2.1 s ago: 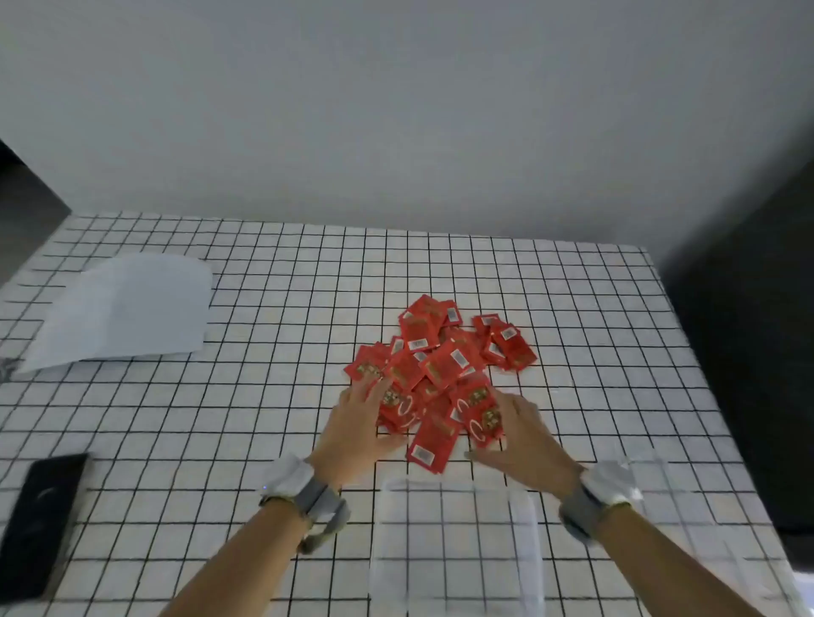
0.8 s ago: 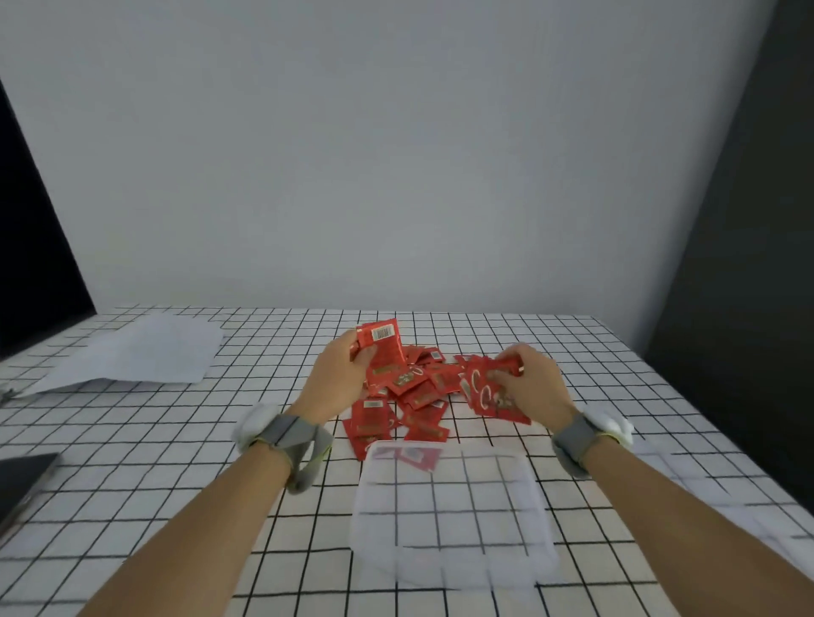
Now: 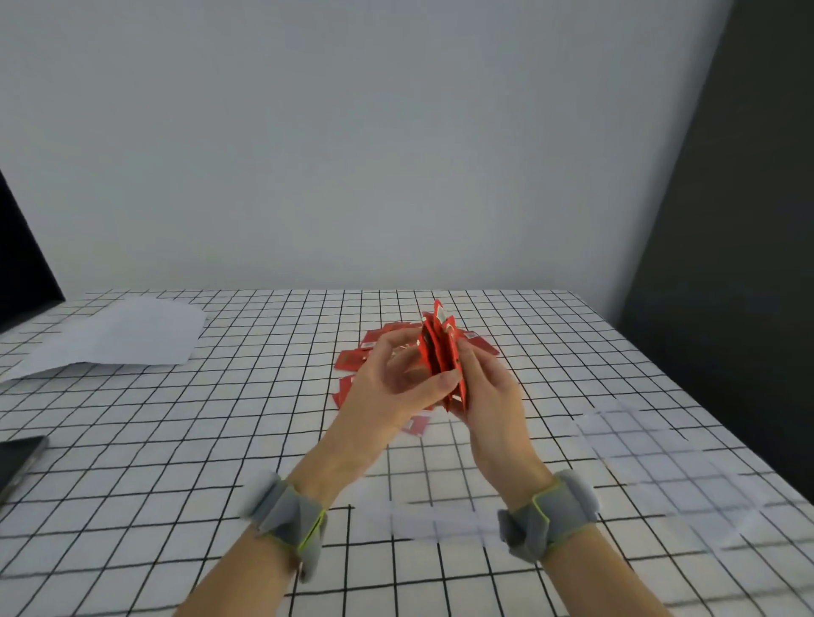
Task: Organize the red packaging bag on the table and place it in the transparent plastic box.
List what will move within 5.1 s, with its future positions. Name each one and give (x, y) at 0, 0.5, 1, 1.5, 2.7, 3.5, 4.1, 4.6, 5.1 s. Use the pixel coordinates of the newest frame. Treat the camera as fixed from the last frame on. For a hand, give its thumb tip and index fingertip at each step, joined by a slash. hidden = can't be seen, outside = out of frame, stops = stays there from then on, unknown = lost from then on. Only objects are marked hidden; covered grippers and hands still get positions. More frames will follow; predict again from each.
bunch of red packets: (441, 356) (447, 362) (442, 375) (460, 407) (430, 419) (405, 444) (381, 480) (384, 494) (387, 502)
left hand: (452, 379)/(433, 341) (467, 404)/(428, 374) (472, 351)/(434, 368) (490, 390)/(465, 413) (451, 419)/(413, 421) (364, 449)/(362, 433) (372, 489)/(370, 464) (369, 463)/(374, 446) (369, 446)/(360, 442)
right hand: (460, 342)/(447, 345) (451, 350)/(440, 361) (468, 350)/(439, 374) (435, 462)/(474, 316) (421, 471)/(438, 322) (380, 488)/(392, 391) (361, 532)/(370, 418) (388, 534)/(397, 452) (399, 455)/(414, 425)

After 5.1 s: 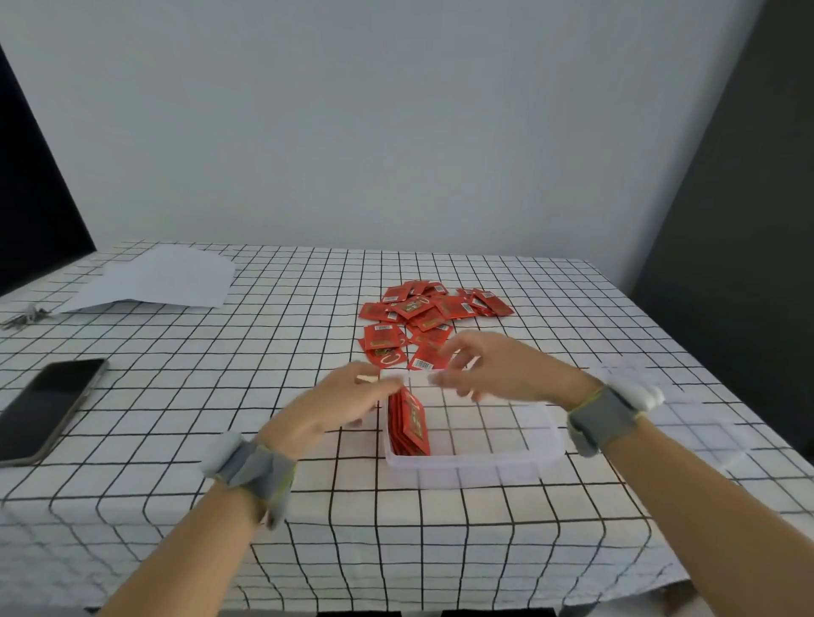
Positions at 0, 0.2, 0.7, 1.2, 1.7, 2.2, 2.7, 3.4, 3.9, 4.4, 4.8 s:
bunch of red packets: hidden hidden (407, 342) (396, 321) (387, 306) (403, 316) (427, 291) (408, 304) (432, 327) (440, 409) (426, 429)
left hand: (398, 374)/(389, 373) (376, 336)/(361, 316) (406, 355)/(393, 325) (383, 317)/(389, 320) (387, 311)/(392, 300) (408, 307)/(412, 303) (443, 309)/(445, 297) (422, 278)/(430, 288) (451, 308)/(464, 316) (419, 380)/(397, 361) (403, 412)/(402, 382)
right hand: (428, 380)/(439, 360) (445, 351)/(456, 331) (412, 361)/(423, 324) (394, 335)/(393, 321) (396, 291)/(405, 292) (403, 351)/(394, 275) (421, 328)/(414, 304) (424, 348)/(416, 325) (418, 367)/(414, 268) (437, 437)/(417, 377) (419, 453)/(404, 394)

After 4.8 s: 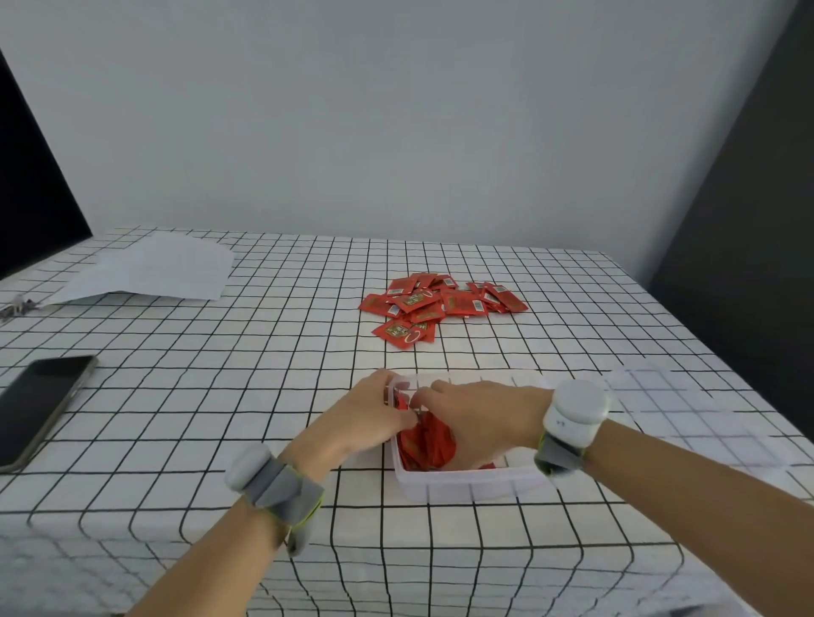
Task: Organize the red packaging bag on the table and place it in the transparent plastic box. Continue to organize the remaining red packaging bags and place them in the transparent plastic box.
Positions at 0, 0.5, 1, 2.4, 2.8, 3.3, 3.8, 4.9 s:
bunch of red packets: (435, 439) (434, 437) (436, 416) (423, 427) (425, 428) (435, 429) stops
left hand: (411, 420)/(409, 386) (413, 417)/(410, 383) (422, 423)/(414, 391) (420, 387)/(434, 410) (410, 376)/(426, 404) (382, 334)/(378, 347) (443, 341)/(414, 286) (422, 262)/(420, 261)
right hand: (428, 466)/(411, 400) (428, 439)/(410, 397) (413, 448)/(433, 402) (407, 469)/(426, 401) (419, 474)/(440, 408) (458, 368)/(471, 354) (478, 324)/(507, 272) (525, 268)/(526, 266)

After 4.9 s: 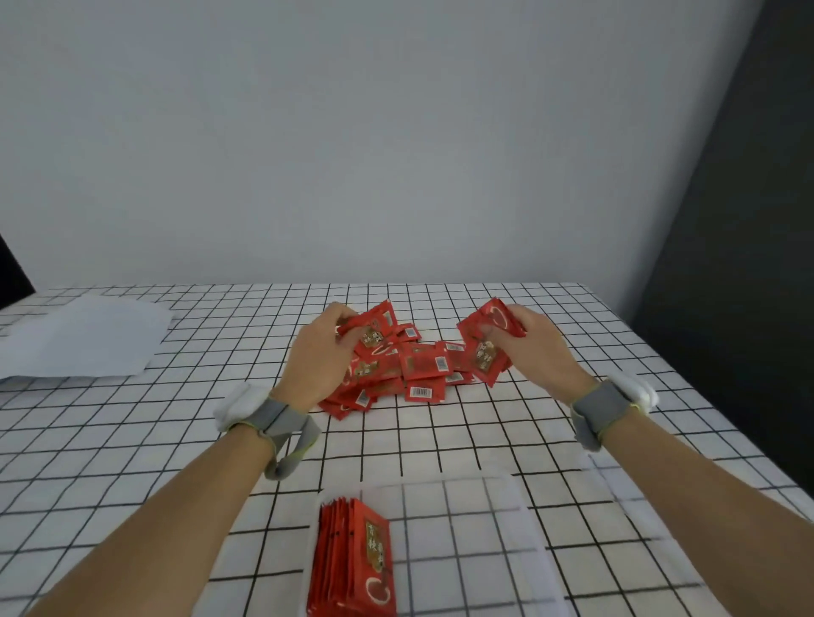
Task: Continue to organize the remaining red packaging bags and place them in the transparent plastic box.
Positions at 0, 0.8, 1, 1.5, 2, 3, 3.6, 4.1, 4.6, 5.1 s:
bunch of red packets: hidden (332, 337) (319, 351) (380, 330) (398, 336) (393, 366) (373, 407) (397, 439) (386, 464) (391, 492)
left hand: (363, 325)/(362, 324) (327, 355)/(316, 345) (309, 371)/(296, 354) (335, 329)/(362, 332) (373, 352)/(391, 343) (368, 360)/(384, 363) (414, 466)/(400, 349) (411, 501)/(412, 379) (391, 507)/(410, 400) (402, 510)/(412, 416)
right hand: (484, 325)/(485, 322) (341, 335)/(356, 332) (321, 366)/(337, 325) (397, 339)/(394, 343) (421, 346)/(424, 338) (394, 394)/(368, 388) (398, 384)/(344, 415) (340, 466)/(336, 457) (339, 487)/(341, 474) (347, 518)/(339, 460)

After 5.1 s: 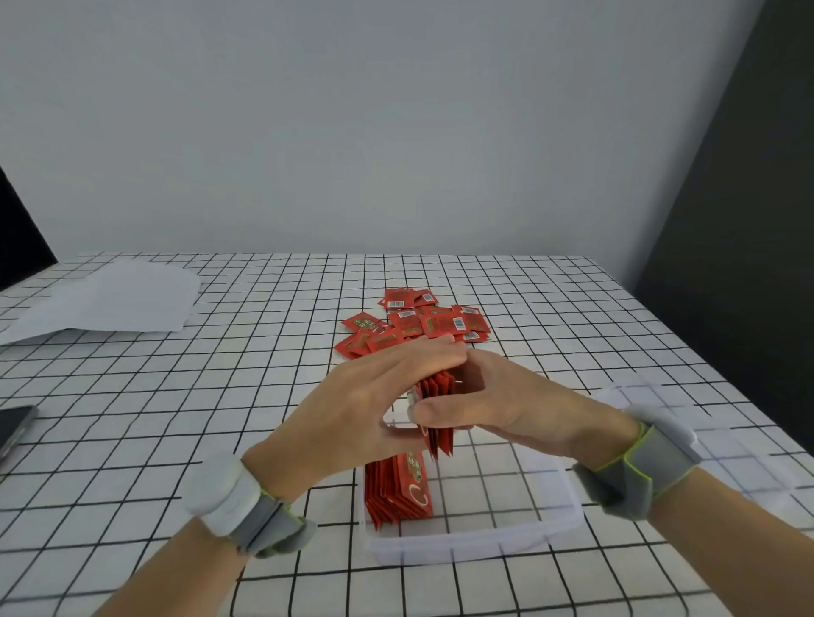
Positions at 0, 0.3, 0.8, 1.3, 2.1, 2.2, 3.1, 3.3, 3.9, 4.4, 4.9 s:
bunch of red packets: (436, 407) (454, 406) (414, 451) (418, 458) (426, 460) stops
bunch of red packets: hidden hidden hidden hidden hidden hidden hidden hidden (401, 291) (412, 288) (419, 284)
left hand: (443, 424)/(454, 344) (420, 433)/(419, 326) (400, 428)/(397, 399) (414, 451)/(396, 401) (364, 372)/(366, 368) (365, 358)/(361, 347) (389, 341)/(396, 319) (373, 300)/(377, 302) (396, 274)/(414, 279) (430, 295)/(428, 285) (398, 266)/(420, 293)
right hand: (411, 414)/(393, 380) (434, 419)/(430, 392) (392, 512)/(406, 416) (414, 513)/(431, 449) (446, 419)/(454, 387) (446, 368)/(453, 349) (452, 324)/(439, 318) (455, 286)/(451, 295) (427, 285)/(415, 307) (447, 276)/(446, 302) (464, 276)/(449, 289)

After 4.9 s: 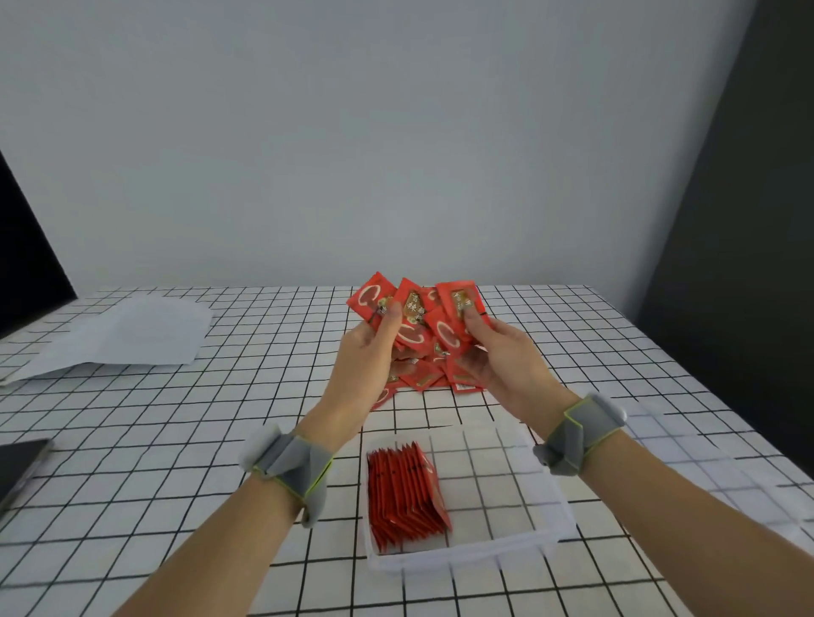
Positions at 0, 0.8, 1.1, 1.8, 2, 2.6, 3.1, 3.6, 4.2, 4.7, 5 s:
bunch of red packets: (420, 318) (423, 358) (428, 350) (428, 350) (423, 351) (426, 364) (409, 390) (410, 405) (418, 411) stops
left hand: (399, 302)/(420, 327) (454, 348)/(468, 370) (424, 308)/(455, 334) (457, 360)/(470, 357) (452, 366)/(468, 356) (429, 370)/(432, 340) (437, 420)/(440, 356) (453, 452)/(442, 358) (447, 459)/(434, 364) (444, 451)/(430, 359) (443, 457)/(438, 367)
right hand: (462, 310)/(449, 322) (442, 321)/(419, 329) (454, 305)/(443, 368) (457, 307)/(438, 342) (450, 313)/(431, 357) (410, 333)/(382, 357) (384, 393)/(378, 387) (383, 412)/(374, 405) (393, 408)/(377, 406) (402, 393)/(380, 406) (405, 413)/(386, 409)

